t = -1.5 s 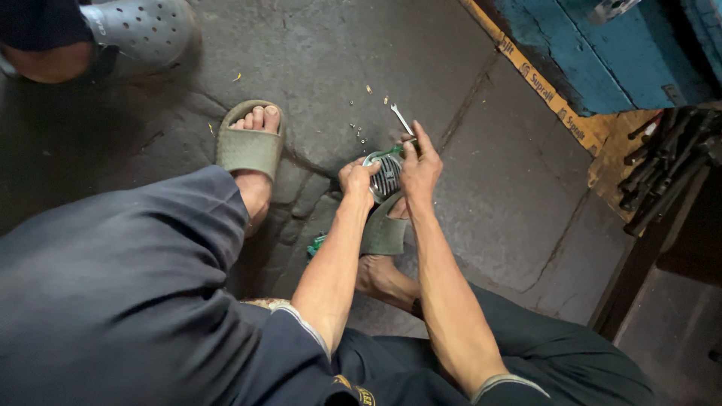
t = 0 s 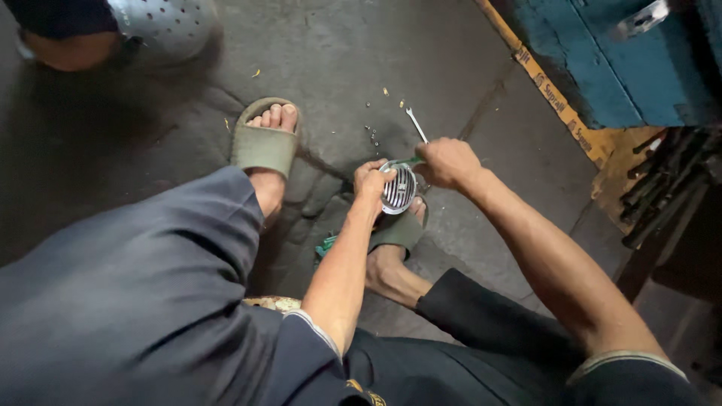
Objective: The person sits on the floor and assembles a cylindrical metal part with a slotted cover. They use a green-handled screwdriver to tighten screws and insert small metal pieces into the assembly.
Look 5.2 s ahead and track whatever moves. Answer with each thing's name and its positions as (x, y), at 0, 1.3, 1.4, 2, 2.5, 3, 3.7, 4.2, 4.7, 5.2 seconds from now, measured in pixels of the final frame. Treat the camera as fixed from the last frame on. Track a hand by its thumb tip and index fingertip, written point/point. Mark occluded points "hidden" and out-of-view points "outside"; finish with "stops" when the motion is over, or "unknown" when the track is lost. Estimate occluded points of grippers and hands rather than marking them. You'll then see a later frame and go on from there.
round metal horn with slotted cover: (396, 187) (387, 188) (386, 186) (379, 190) (388, 178) (396, 181) (382, 187) (364, 199) stops
green-handled screwdriver: (413, 161) (406, 178) (406, 177) (393, 175) (413, 171) (409, 169) (404, 185) (399, 203) (405, 199) (405, 197)
left hand: (394, 172)/(389, 161) (385, 170)/(384, 161) (385, 170)/(383, 161) (376, 175)/(374, 165) (396, 170)/(389, 155) (408, 171)/(395, 155) (399, 186)/(396, 171) (384, 194)/(374, 177) (388, 196)/(376, 178) (388, 199)/(378, 177)
right hand: (416, 167)/(425, 162) (405, 181)/(418, 184) (405, 182)/(418, 185) (402, 179)/(410, 179) (413, 179)/(415, 180) (415, 179)/(414, 185) (407, 196)/(401, 206) (400, 209)/(396, 212) (407, 204)/(407, 201) (409, 201)/(408, 199)

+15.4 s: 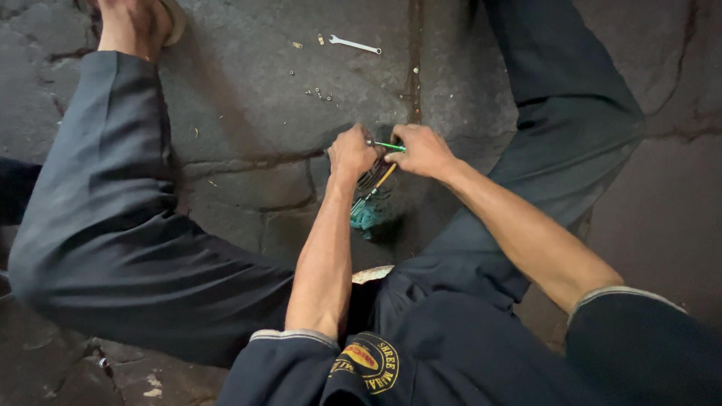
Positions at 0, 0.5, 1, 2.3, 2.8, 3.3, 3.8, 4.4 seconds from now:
round metal horn with slotted cover: (365, 167) (365, 167) (366, 167) (363, 165) (361, 156) (352, 149) stops
green-handled screwdriver: (391, 147) (386, 144) (385, 144) (385, 142) (379, 127) (353, 123) (358, 119) (365, 118)
small metal screw: (308, 92) (308, 92) (308, 92) (308, 92) (308, 92) (310, 75) (316, 93) (333, 144)
left hand: (382, 150)/(366, 138) (381, 151)/(366, 137) (383, 150)/(367, 138) (378, 147)/(365, 134) (336, 104)/(329, 105) (312, 81)/(309, 70) (316, 94)/(311, 89) (333, 144)/(327, 139)
right hand: (390, 152)/(397, 143) (391, 143)/(397, 150) (391, 144)/(399, 153) (387, 141)/(395, 152) (371, 136)/(375, 130) (346, 136)/(349, 115) (348, 138)/(354, 121) (355, 136)/(360, 126)

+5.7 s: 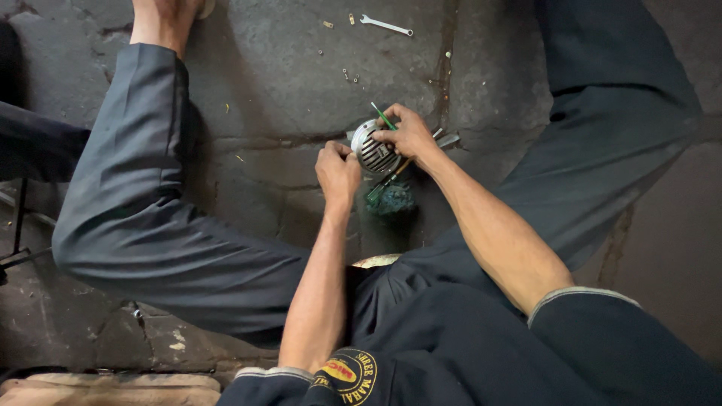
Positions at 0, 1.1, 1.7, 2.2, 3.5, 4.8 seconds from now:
round metal horn with slotted cover: (376, 148) (375, 130) (365, 134) stops
green-handled screwdriver: (386, 120) (406, 122) (384, 106) (374, 97) (381, 95) (383, 95)
left hand: (349, 153)/(346, 152) (360, 104)/(367, 99) (351, 104)/(352, 96) (340, 78)/(347, 68) (359, 102)/(361, 99) (355, 103)/(358, 106)
right hand: (374, 137)/(380, 125) (393, 131)/(404, 137) (369, 114)/(380, 99) (357, 107)/(379, 104) (363, 105)/(379, 104) (364, 105)/(381, 106)

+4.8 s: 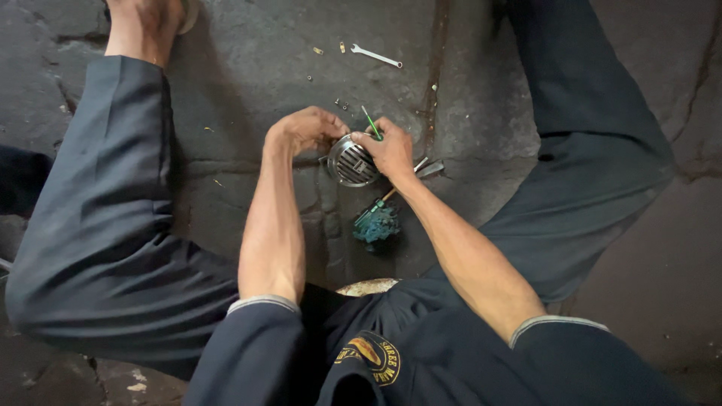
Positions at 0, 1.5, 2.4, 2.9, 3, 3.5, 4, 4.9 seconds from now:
green-handled screwdriver: (373, 126) (383, 127) (379, 158) (381, 151) (382, 152) (387, 151) (387, 149) (407, 138)
left hand: (344, 131)/(347, 134) (362, 154)/(351, 139) (378, 145)/(355, 144) stops
right hand: (355, 135)/(370, 136) (361, 138)/(368, 138) (381, 167)/(387, 156) (390, 160)/(393, 148) (391, 160)/(393, 147) (396, 157)/(396, 143) (396, 156)/(395, 143) (415, 127)/(418, 121)

